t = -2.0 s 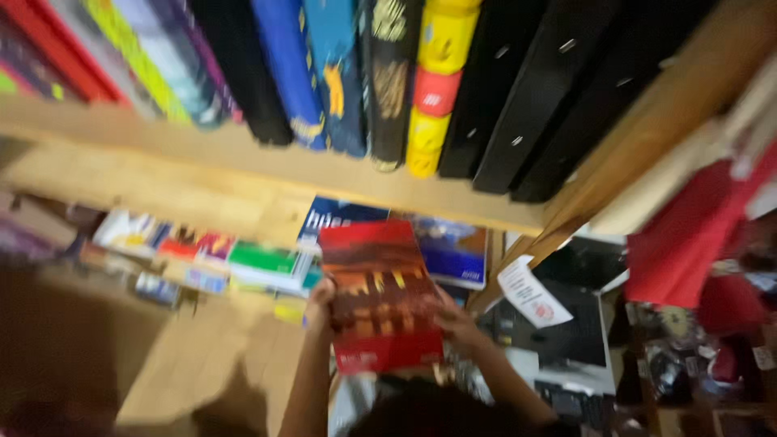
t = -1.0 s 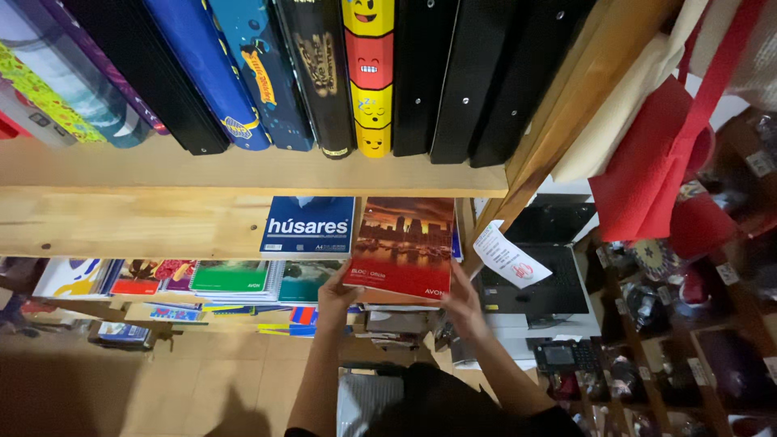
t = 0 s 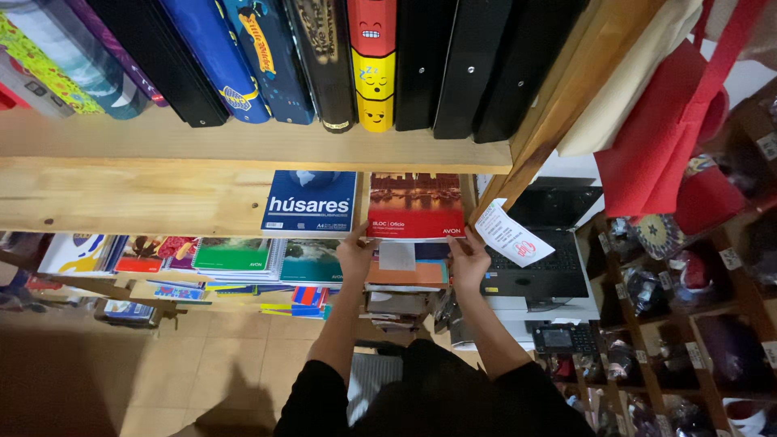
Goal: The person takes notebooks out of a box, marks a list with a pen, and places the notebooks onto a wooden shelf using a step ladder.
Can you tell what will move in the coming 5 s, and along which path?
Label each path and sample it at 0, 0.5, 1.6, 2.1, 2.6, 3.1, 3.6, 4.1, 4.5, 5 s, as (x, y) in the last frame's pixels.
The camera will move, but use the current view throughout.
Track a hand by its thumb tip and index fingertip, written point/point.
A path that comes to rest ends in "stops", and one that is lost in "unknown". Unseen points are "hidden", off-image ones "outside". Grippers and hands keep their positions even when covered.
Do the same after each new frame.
red notepad with city skyline cover: (415, 198) (414, 201) (384, 187) (384, 187) (384, 187) hidden hidden hidden hidden hidden
metal step ladder: (374, 376) (374, 376) outside outside outside outside outside outside outside outside
left hand: (380, 242)/(367, 221) (376, 242)/(363, 223) outside outside outside outside outside outside outside outside
right hand: (449, 238)/(465, 229) (450, 244)/(463, 235) (326, 376)/(305, 365) (320, 354)/(302, 338) (313, 355)/(298, 337) (325, 359)/(329, 359) (330, 386)/(327, 383) outside outside outside

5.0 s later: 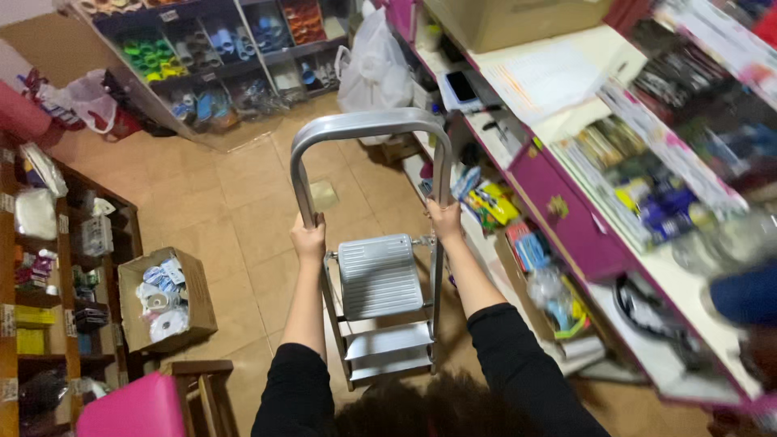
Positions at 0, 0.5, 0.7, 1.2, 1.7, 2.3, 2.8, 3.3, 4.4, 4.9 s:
metal step ladder: (380, 273) (373, 172) (364, 141) (347, 95) (333, 63) (324, 35) (316, 17) (307, 2) outside hidden
left hand: (320, 218)/(316, 221) (312, 143)/(309, 145) (306, 125)/(303, 127) (294, 91)/(291, 93) (291, 65)/(289, 66) (291, 64)/(285, 62) (285, 52)/(280, 52) (292, 43)/(277, 44) outside outside
right hand: (427, 203)/(429, 200) (399, 112)/(400, 113) (388, 91)/(388, 92) (372, 57)/(374, 60) (364, 32)/(366, 33) (368, 36)/(368, 40) (365, 42)/(367, 52) (370, 51)/(370, 53) outside outside

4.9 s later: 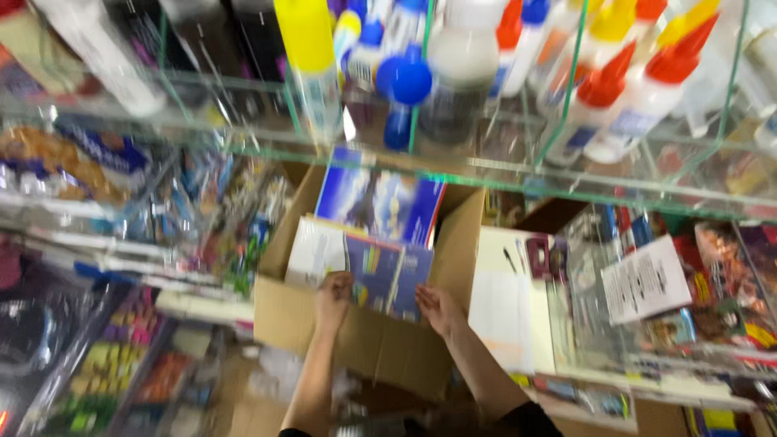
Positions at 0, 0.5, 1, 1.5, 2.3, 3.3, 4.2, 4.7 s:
metal step ladder: hidden hidden hidden (353, 424) (353, 424) outside outside outside
blue notepad with mountain lake cover: (379, 209) (379, 209) (389, 215) (391, 212) (371, 258) (214, 434) (203, 404) (203, 389)
left hand: (347, 279)/(347, 274) (338, 229)/(320, 218) (341, 223)/(325, 216) (346, 209)/(346, 214) (298, 282)/(294, 277) outside outside outside
right hand: (424, 285)/(425, 281) (424, 246)/(433, 240) (433, 237)/(439, 239) (438, 229)/(439, 229) (404, 280)/(412, 267) outside/(252, 419) outside/(271, 433) outside/(286, 436)

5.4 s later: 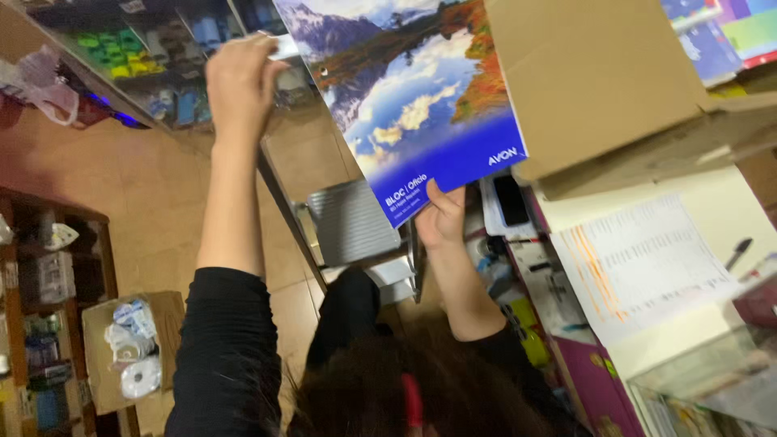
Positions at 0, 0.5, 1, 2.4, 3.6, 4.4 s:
metal step ladder: (352, 223) (365, 160) stops
blue notepad with mountain lake cover: (407, 85) (396, 133) (480, 174) (755, 242) (766, 246) (756, 243)
orange highlighter pen: hidden hidden hidden hidden (748, 318) (716, 331)
left hand: (292, 58)/(278, 40) (359, 205)/(329, 170) (405, 247)/(377, 205) (630, 224)/(645, 194) (598, 299)/(629, 272) (606, 268)/(643, 242)
right hand: (430, 179)/(448, 152) (434, 229)/(447, 201) (570, 309)/(605, 267) (706, 302)/(762, 304) (701, 280)/(751, 300) (680, 342)/(697, 333)

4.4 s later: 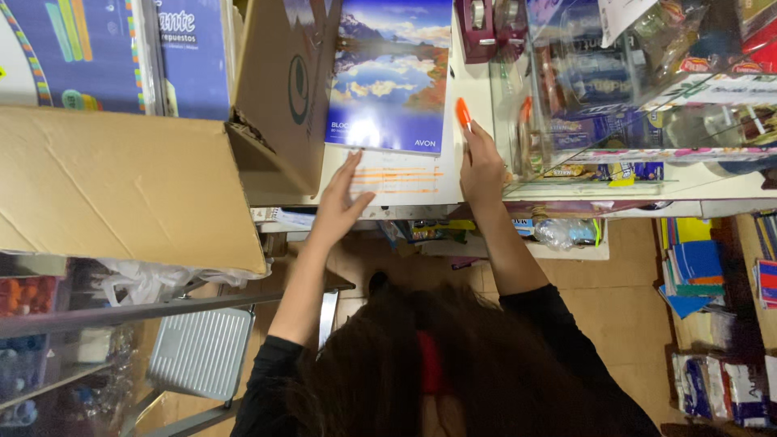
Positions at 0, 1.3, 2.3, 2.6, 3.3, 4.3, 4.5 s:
orange highlighter pen: (465, 119) (447, 85) (422, 226) (422, 233) (396, 230) (421, 237) (427, 243)
left hand: (376, 199)/(361, 157) (355, 203)/(350, 175) (393, 238)/(384, 236) (395, 248)/(385, 245) (373, 237)/(362, 207) (394, 243)/(393, 228) (399, 248)/(386, 244)
right hand: (466, 149)/(463, 134) (450, 102)/(445, 106) (392, 222)/(396, 227) (392, 231)/(397, 240) (377, 230)/(372, 226) (391, 229)/(388, 234) (392, 233)/(397, 246)

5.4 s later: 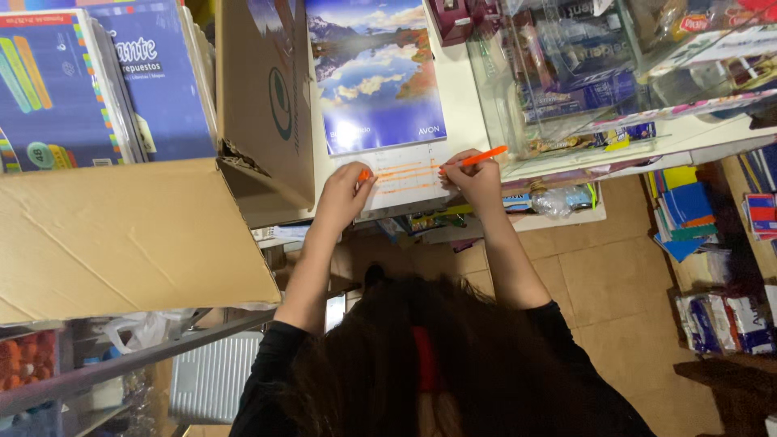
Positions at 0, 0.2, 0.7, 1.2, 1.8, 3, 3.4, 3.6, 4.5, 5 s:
blue notepad with mountain lake cover: (376, 73) (376, 73) (376, 73) (376, 73) (376, 73) (376, 73) (376, 63) (378, 64) (364, 46) (365, 51)
orange highlighter pen: (477, 159) (472, 160) (468, 164) (467, 166) (435, 167) (478, 84) (473, 101) stops
orange highlighter cap: (364, 176) (366, 177) (372, 180) (372, 179) (383, 175) hidden hidden hidden hidden hidden
left hand: (374, 181)/(373, 177) (374, 181)/(371, 178) (373, 182)/(372, 179) (372, 184)/(373, 179) (383, 178)/(386, 171) (375, 160)/(364, 131) (376, 160)/(366, 134) (374, 160)/(363, 135) (375, 162)/(357, 138) (375, 161)/(357, 138)
right hand: (442, 169)/(445, 163) (443, 167)/(445, 162) (439, 169)/(443, 164) (439, 171)/(440, 164) (421, 168)/(421, 160) (457, 124)/(470, 100) (406, 88)/(441, 51) (420, 66)/(459, 44) (396, 58)/(404, 21) (394, 90)/(412, 18)

